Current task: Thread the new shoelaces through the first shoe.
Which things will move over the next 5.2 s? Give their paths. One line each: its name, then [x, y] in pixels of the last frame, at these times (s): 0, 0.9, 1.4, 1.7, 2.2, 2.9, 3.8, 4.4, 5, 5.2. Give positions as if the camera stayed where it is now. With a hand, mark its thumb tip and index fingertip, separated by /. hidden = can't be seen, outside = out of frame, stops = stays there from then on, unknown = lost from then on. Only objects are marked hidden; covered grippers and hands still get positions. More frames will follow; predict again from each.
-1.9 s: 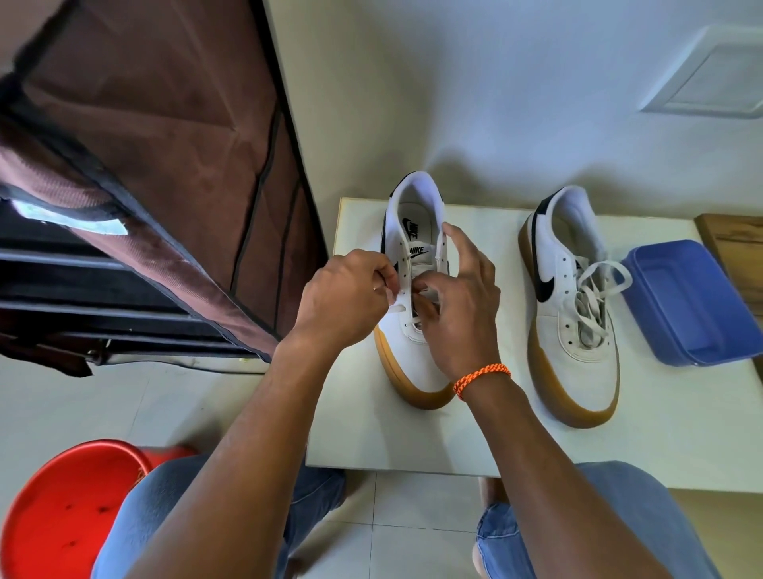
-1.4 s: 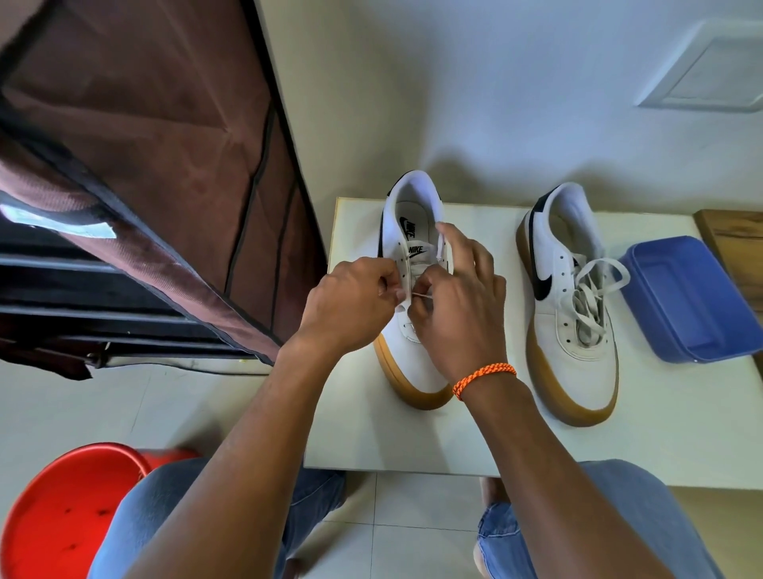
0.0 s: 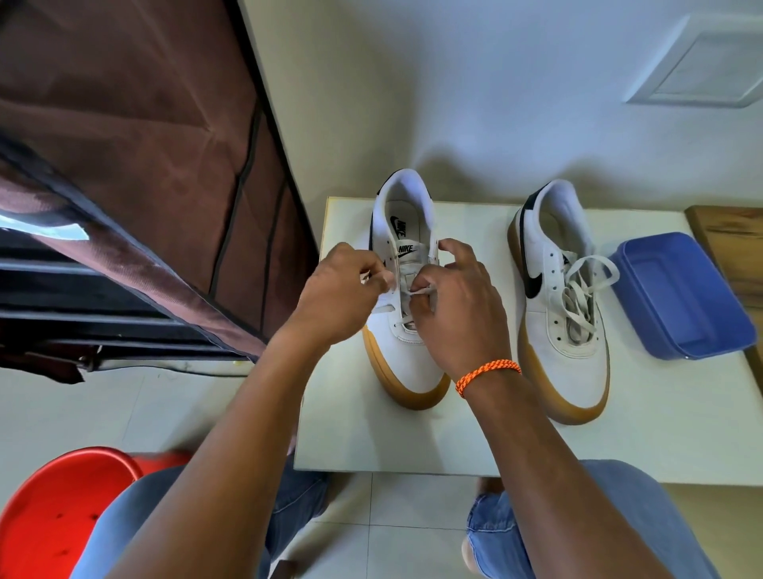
white shoelace: [408, 290] [407, 290] [400, 283] [403, 288] [382, 267] [384, 282] [417, 248] [420, 278] [409, 286] [410, 291]
left hand: [387, 271]/[382, 288] [383, 270]/[383, 295] [375, 243]/[374, 268] [391, 265]/[385, 290] [356, 206]/[365, 232] [361, 235]/[362, 215] [329, 187]/[369, 177] [420, 255]/[433, 239] [400, 254]/[421, 238] [410, 256]/[424, 257]
right hand: [417, 296]/[416, 290] [417, 299]/[417, 290] [417, 298]/[414, 293] [417, 297]/[415, 289] [416, 302]/[412, 282] [393, 297]/[391, 288] [485, 270]/[478, 266] [438, 252]/[430, 252] [434, 262]/[425, 254] [431, 264]/[429, 258]

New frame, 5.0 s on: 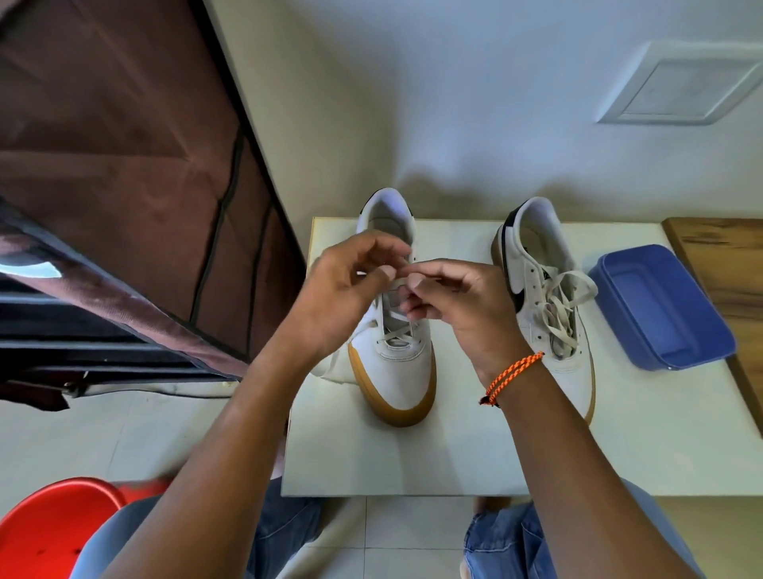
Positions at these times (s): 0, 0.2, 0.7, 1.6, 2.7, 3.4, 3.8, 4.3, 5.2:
white shoelace: [392, 306] [394, 311] [400, 310] [401, 316] [404, 305] [403, 307] [406, 306] [417, 298] [425, 274]
left hand: [382, 274]/[402, 258] [393, 276]/[407, 276] [392, 291]/[392, 294] [396, 298]/[403, 302] [421, 321]/[403, 317] [423, 326]/[403, 313] [424, 327]/[401, 311] [424, 331]/[400, 305] [421, 333]/[393, 290]
right hand: [416, 281]/[407, 274] [413, 283]/[411, 278] [424, 295]/[418, 289] [421, 309]/[422, 299] [437, 262]/[436, 264] [430, 266]/[432, 299] [444, 257]/[448, 276] [432, 262]/[432, 289] [440, 252]/[456, 275]

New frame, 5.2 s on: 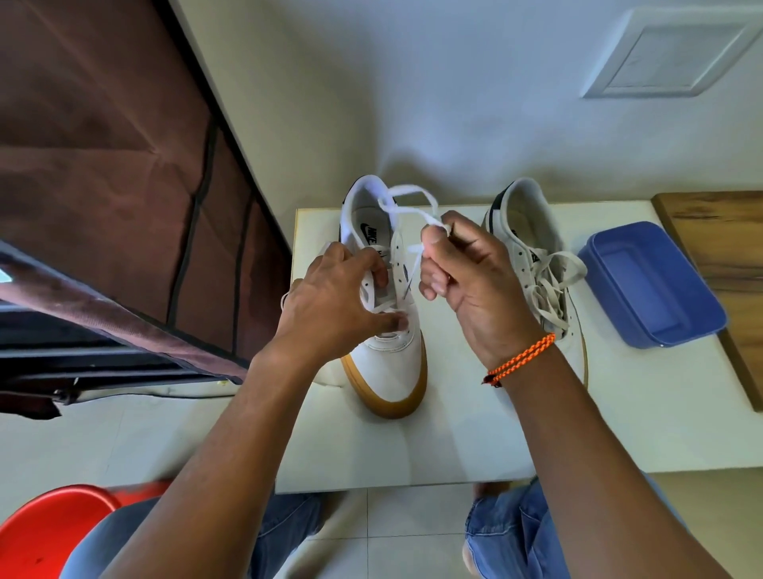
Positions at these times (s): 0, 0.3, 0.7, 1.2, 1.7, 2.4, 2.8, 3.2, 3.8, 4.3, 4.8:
white shoelace: [408, 260] [407, 271] [403, 297] [387, 302] [381, 294] [390, 264] [392, 271] [399, 271] [390, 289] [393, 296] [394, 296]
left hand: [409, 321]/[379, 279] [411, 323]/[372, 247] [389, 296]/[354, 300] [361, 288]/[358, 293] [380, 254]/[385, 249] [268, 204]/[286, 214] [345, 228]/[370, 226] [370, 249]/[389, 247] [388, 253]/[394, 256] [383, 263]/[375, 270] [384, 272]/[385, 278]
right hand: [422, 236]/[439, 259] [431, 251]/[433, 272] [432, 283]/[435, 245] [416, 266]/[398, 263] [377, 270]/[377, 281] [467, 247]/[458, 250] [413, 246]/[406, 245] [432, 240]/[428, 238] [415, 258]/[404, 258] [413, 276]/[407, 272] [420, 276]/[407, 271]

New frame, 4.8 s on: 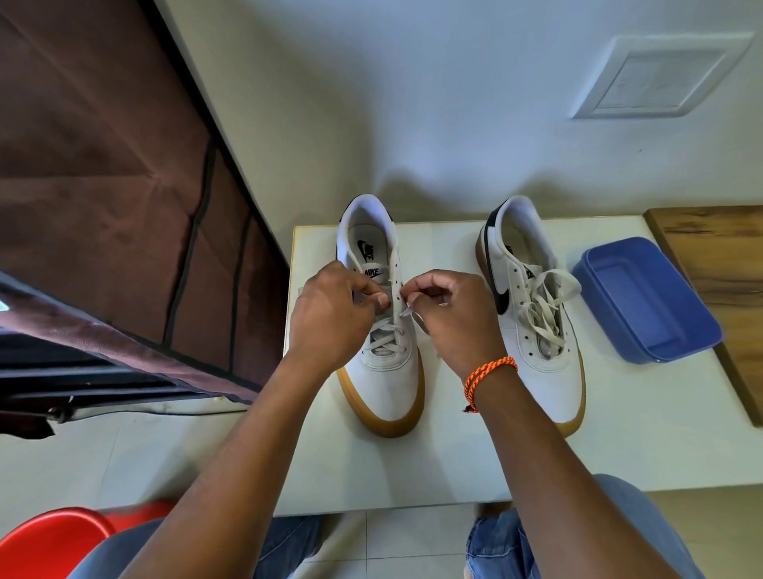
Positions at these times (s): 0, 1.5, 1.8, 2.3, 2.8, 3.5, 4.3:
white shoelace: [391, 315] [412, 307] [386, 303] [412, 303] [410, 298] [408, 300] [423, 305]
left hand: [381, 291]/[382, 297] [409, 316]/[378, 298] [409, 317]/[372, 290] [409, 322]/[365, 296] [408, 327]/[363, 298] [406, 335]/[368, 298] [416, 314]/[409, 301]
right hand: [417, 295]/[403, 290] [453, 240]/[451, 243] [405, 291]/[411, 304] [426, 265]/[436, 262] [426, 257]/[431, 273] [423, 261]/[431, 278] [452, 280]/[445, 257]

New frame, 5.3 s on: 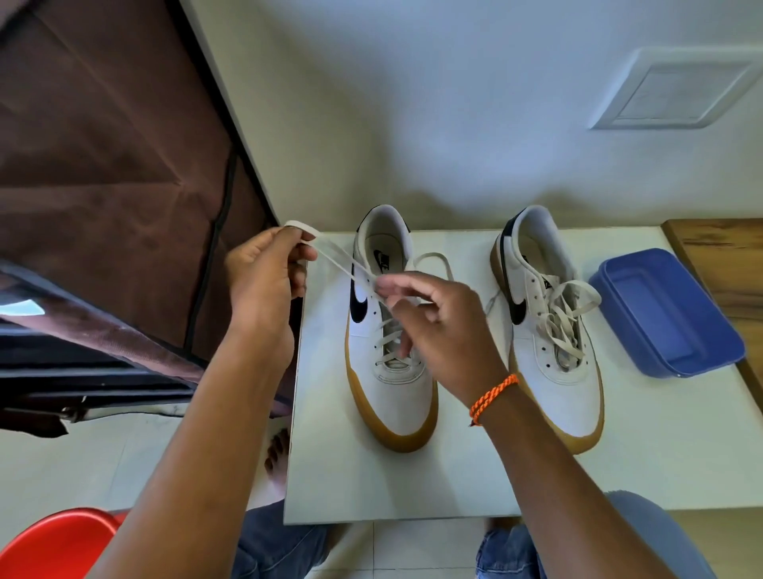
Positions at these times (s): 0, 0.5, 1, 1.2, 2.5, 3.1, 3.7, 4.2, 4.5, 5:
white shoelace: [371, 284] [388, 288] [392, 311] [403, 314] [384, 307] [383, 309] [376, 302] [383, 305] [381, 302] [382, 310]
left hand: [298, 237]/[311, 242] [275, 232]/[309, 247] [312, 230]/[339, 259] [398, 267]/[408, 311] [374, 309]/[366, 318] [375, 313]/[364, 315] [344, 281]/[350, 296] [383, 288]/[365, 313] [374, 295]/[364, 311] [330, 250]/[325, 245]
right hand: [400, 298]/[384, 284] [468, 263]/[470, 319] [445, 285]/[442, 295] [417, 264]/[403, 279] [398, 317]/[394, 325] [396, 319]/[389, 317] [394, 318]/[388, 312] [388, 322]/[395, 325] [388, 305]/[398, 306] [391, 315]/[396, 315]

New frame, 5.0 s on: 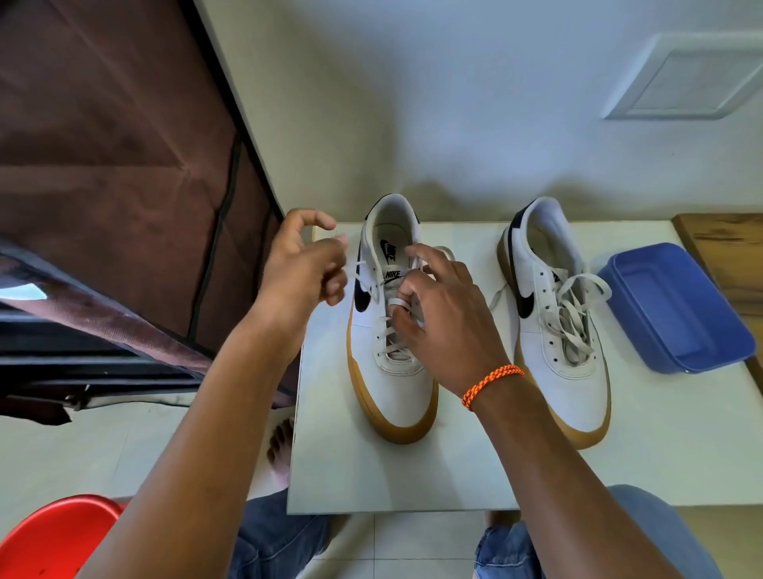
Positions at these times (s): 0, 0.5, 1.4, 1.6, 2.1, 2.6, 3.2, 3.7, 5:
white shoelace: [389, 301] [391, 304] [392, 303] [387, 293] [391, 305] [389, 300] [424, 291] [410, 274] [401, 297]
left hand: [336, 240]/[332, 234] [374, 270]/[366, 290] [370, 264]/[364, 284] [344, 219]/[340, 239] [378, 286]/[365, 305] [396, 267]/[399, 281] [317, 208]/[328, 237] [383, 257]/[392, 237] [404, 264]/[409, 271]
right hand: [397, 306]/[402, 306] [402, 314]/[400, 306] [402, 316]/[397, 305] [401, 319]/[398, 308] [402, 320]/[394, 299] [400, 274]/[402, 279] [484, 245]/[478, 239] [449, 244]/[438, 244] [438, 262]/[416, 258]

